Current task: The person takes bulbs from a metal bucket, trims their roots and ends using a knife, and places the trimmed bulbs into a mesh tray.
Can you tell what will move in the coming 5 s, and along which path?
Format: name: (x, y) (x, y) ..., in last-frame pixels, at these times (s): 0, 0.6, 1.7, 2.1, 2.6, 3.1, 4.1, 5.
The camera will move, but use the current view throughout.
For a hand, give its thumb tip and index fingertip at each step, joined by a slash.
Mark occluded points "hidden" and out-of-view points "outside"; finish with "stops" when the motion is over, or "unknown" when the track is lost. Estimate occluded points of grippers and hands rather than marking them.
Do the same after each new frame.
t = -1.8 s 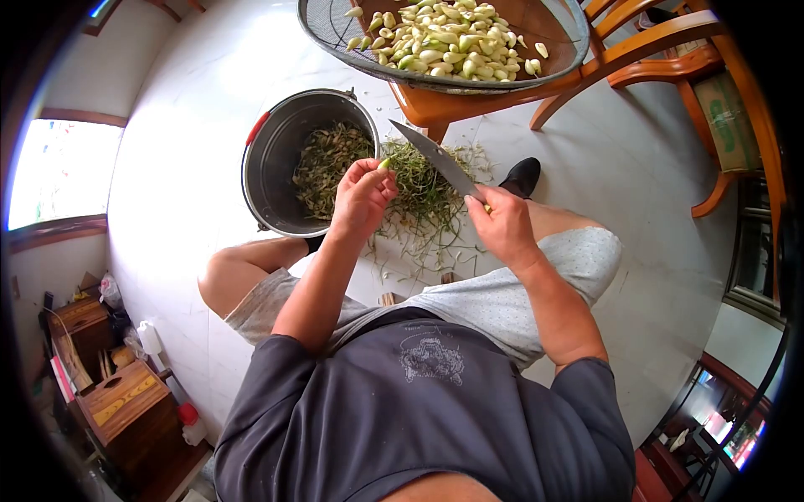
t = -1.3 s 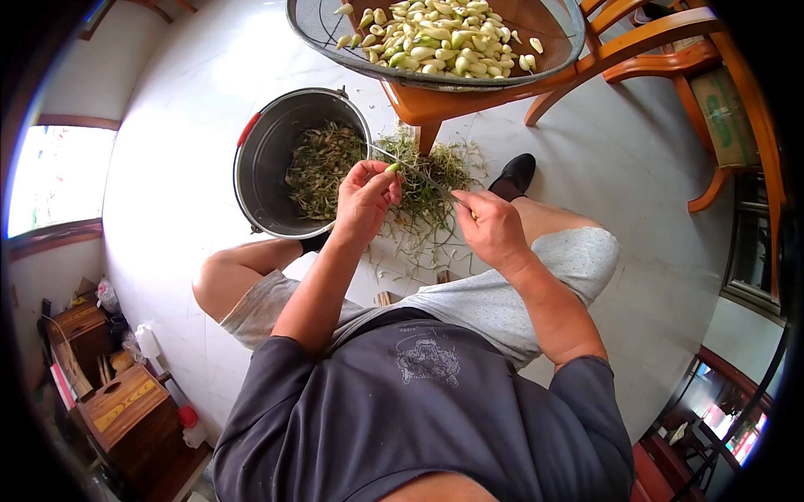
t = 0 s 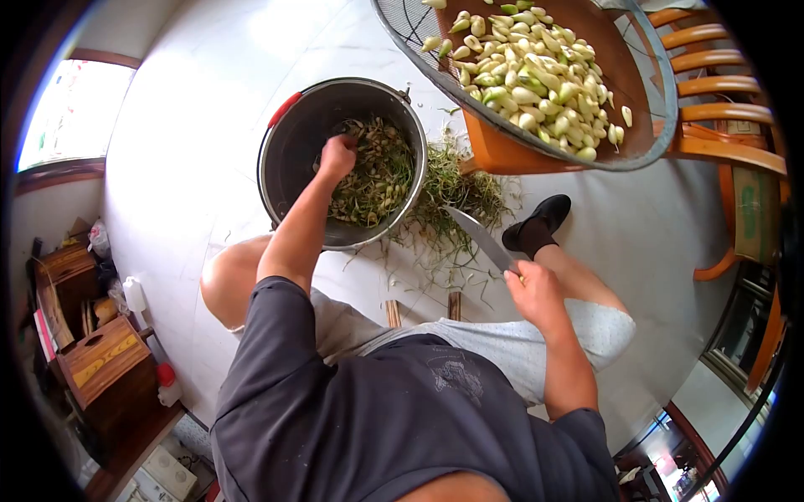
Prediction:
cleaver knife with yellow-green handle: (486, 242) (475, 241) (481, 262) (479, 263) (512, 233) (480, 258) (499, 243) (478, 249)
small pale green bulb: hidden (348, 144) (454, 250) (454, 252) (462, 243) (460, 248) (445, 226) (455, 234)
left hand: (350, 148)/(354, 140) (348, 147)/(347, 141) (449, 239)/(448, 241) (445, 239)/(453, 240) (462, 242)/(463, 236) (459, 247)/(457, 248) (441, 227)/(438, 217) (449, 230)/(448, 225)
right hand: (509, 275)/(516, 279) (502, 273)/(507, 271) (511, 291)/(510, 276) (513, 290)/(512, 276) (518, 275)/(518, 263) (513, 287)/(511, 273) (511, 281)/(511, 270) (507, 283)/(506, 271)

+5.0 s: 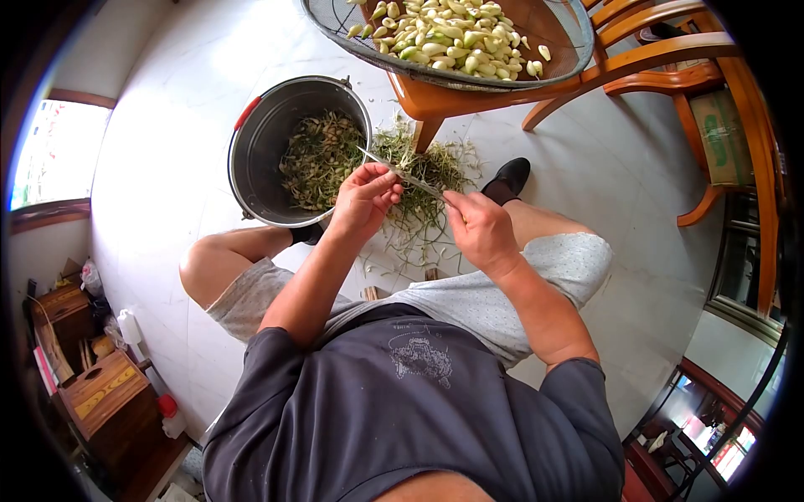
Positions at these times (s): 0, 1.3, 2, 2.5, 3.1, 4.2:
cleaver knife with yellow-green handle: (416, 182) (442, 162) (443, 156) (430, 162) (441, 159) (429, 180)
small pale green bulb: (394, 176) (434, 204) (431, 206) (425, 210) (430, 218) hidden
left hand: (388, 173)/(386, 169) (431, 208)/(430, 206) (425, 205)/(426, 204) (420, 210)/(418, 202) (414, 227)/(421, 221) (364, 39)/(357, 62)
right hand: (452, 210)/(448, 199) (438, 204)/(445, 193) (437, 200)/(444, 196) (434, 214)/(447, 205) stops

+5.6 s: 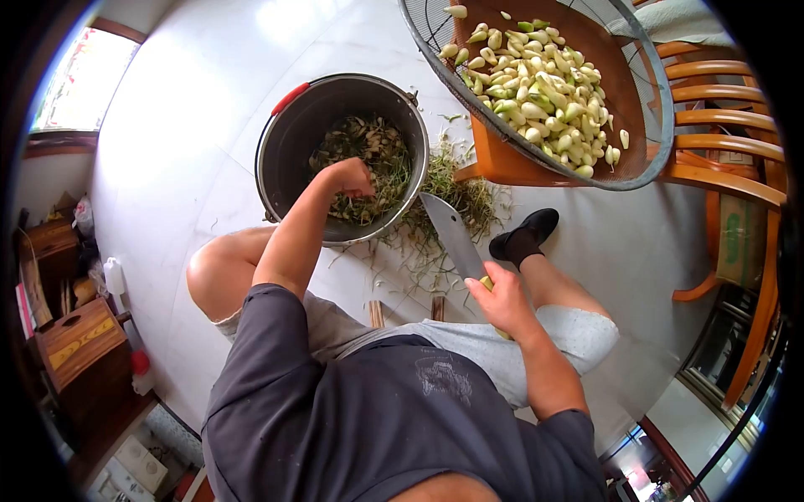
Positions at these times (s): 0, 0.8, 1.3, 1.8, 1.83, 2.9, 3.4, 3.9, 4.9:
cleaver knife with yellow-green handle: (460, 247) (482, 245) (481, 248) (477, 252) (477, 252) (453, 262) (495, 245) (452, 270) (494, 230)
small pale green bulb: hidden (385, 176) (416, 206) (430, 219) (431, 220) (424, 227) (434, 237) (428, 225) (447, 248)
left hand: (370, 193)/(363, 192) (378, 183)/(373, 174) (405, 201)/(410, 195) (423, 224)/(423, 213) (424, 225)/(423, 213) (427, 235)/(425, 223) (424, 242)/(425, 227) (437, 240)/(433, 221) (438, 251)/(441, 235)
right hand: (470, 281)/(483, 282) (483, 281)/(490, 281) (489, 289)/(492, 271) (489, 293)/(492, 271) (490, 293)/(492, 271) (493, 294)/(489, 273) (508, 287)/(509, 265) (494, 300)/(494, 277) (502, 274)/(504, 255)

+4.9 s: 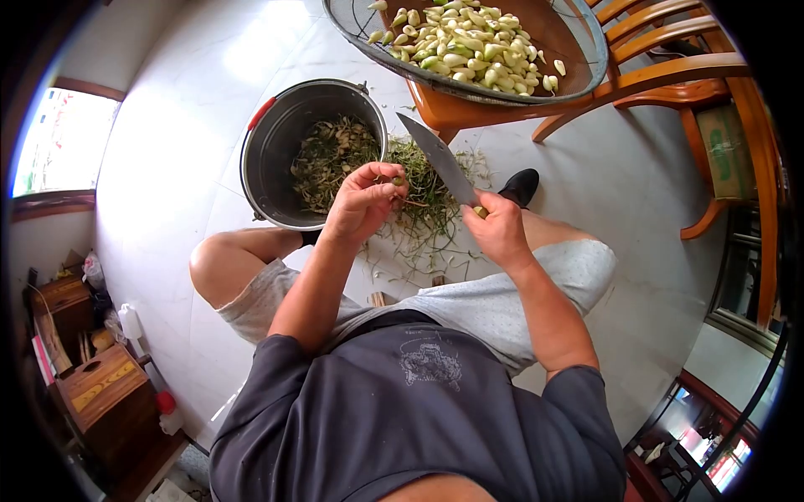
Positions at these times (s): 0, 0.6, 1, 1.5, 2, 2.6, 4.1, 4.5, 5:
cleaver knife with yellow-green handle: (447, 168) (454, 166) (425, 186) (416, 201) (451, 177) (447, 161) (431, 163) stops
small pale green bulb: (398, 182) (399, 174) (399, 179) (401, 179) (404, 179) (441, 205) (428, 210) stops
left hand: (390, 186)/(390, 172) (394, 178)/(395, 168) (395, 180)/(393, 174) (399, 188)/(395, 178) (398, 181)/(396, 172) (436, 211)/(437, 203) (424, 206)/(422, 206) (427, 204)/(429, 206) (425, 203)/(432, 205)
right hand: (467, 208)/(465, 190) (472, 211)/(469, 196) (463, 219)/(456, 199) (464, 223)/(452, 203) (468, 215)/(469, 203) (442, 202)/(444, 198) (430, 212)/(441, 205) stops

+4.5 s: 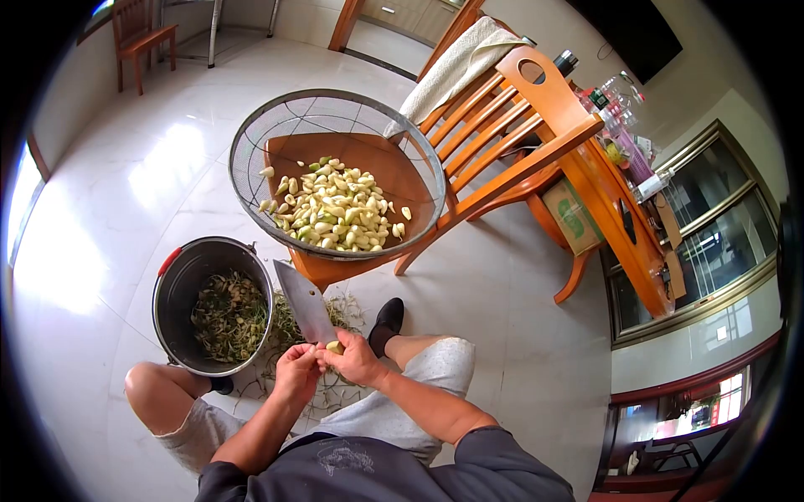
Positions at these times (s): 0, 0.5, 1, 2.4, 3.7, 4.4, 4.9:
cleaver knife with yellow-green handle: (310, 314) (313, 311) (313, 310) (318, 307) (333, 336) (336, 329) (325, 331)
left hand: (314, 346)/(315, 347) (312, 345)/(317, 346) (314, 344)/(316, 349) (317, 346)/(322, 358) (323, 308)/(323, 309) (242, 302)/(244, 296) (237, 319)/(236, 312)
right hand: (318, 353)/(324, 347) (320, 350)/(324, 343) (320, 353)/(327, 345) (326, 347)/(328, 338) (348, 361)/(353, 353) (347, 353)/(353, 341) (340, 355)/(343, 342)

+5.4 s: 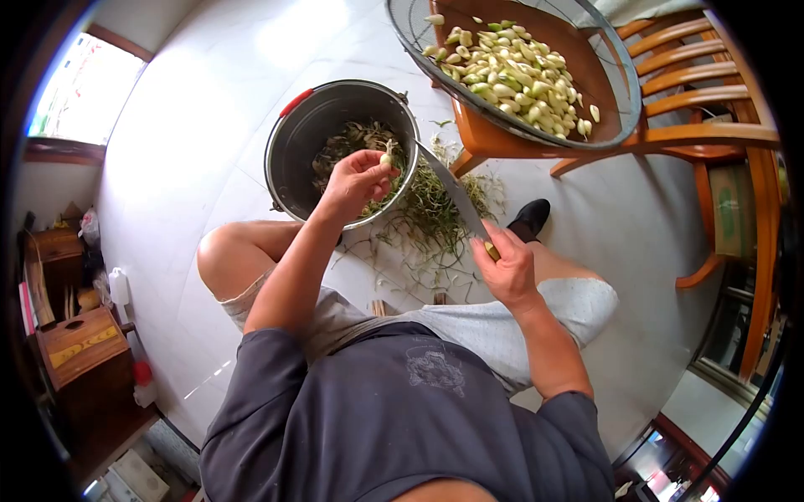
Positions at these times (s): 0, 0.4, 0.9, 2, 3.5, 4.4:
cleaver knife with yellow-green handle: (460, 200) (448, 220) (447, 222) (483, 199) (475, 205) (439, 222)
small pale green bulb: (386, 159) (405, 175) (429, 196) (427, 190) (423, 194) (416, 196)
left hand: (388, 164)/(390, 160) (440, 206)/(452, 202) (438, 210)/(437, 201) (422, 188)/(427, 186) (413, 191)/(422, 187) (427, 205)/(429, 201)
right hand: (479, 243)/(479, 222) (488, 252)/(483, 230) (487, 253)/(481, 232) (498, 237)/(498, 217) (494, 242)/(492, 222) (481, 253)/(474, 229)

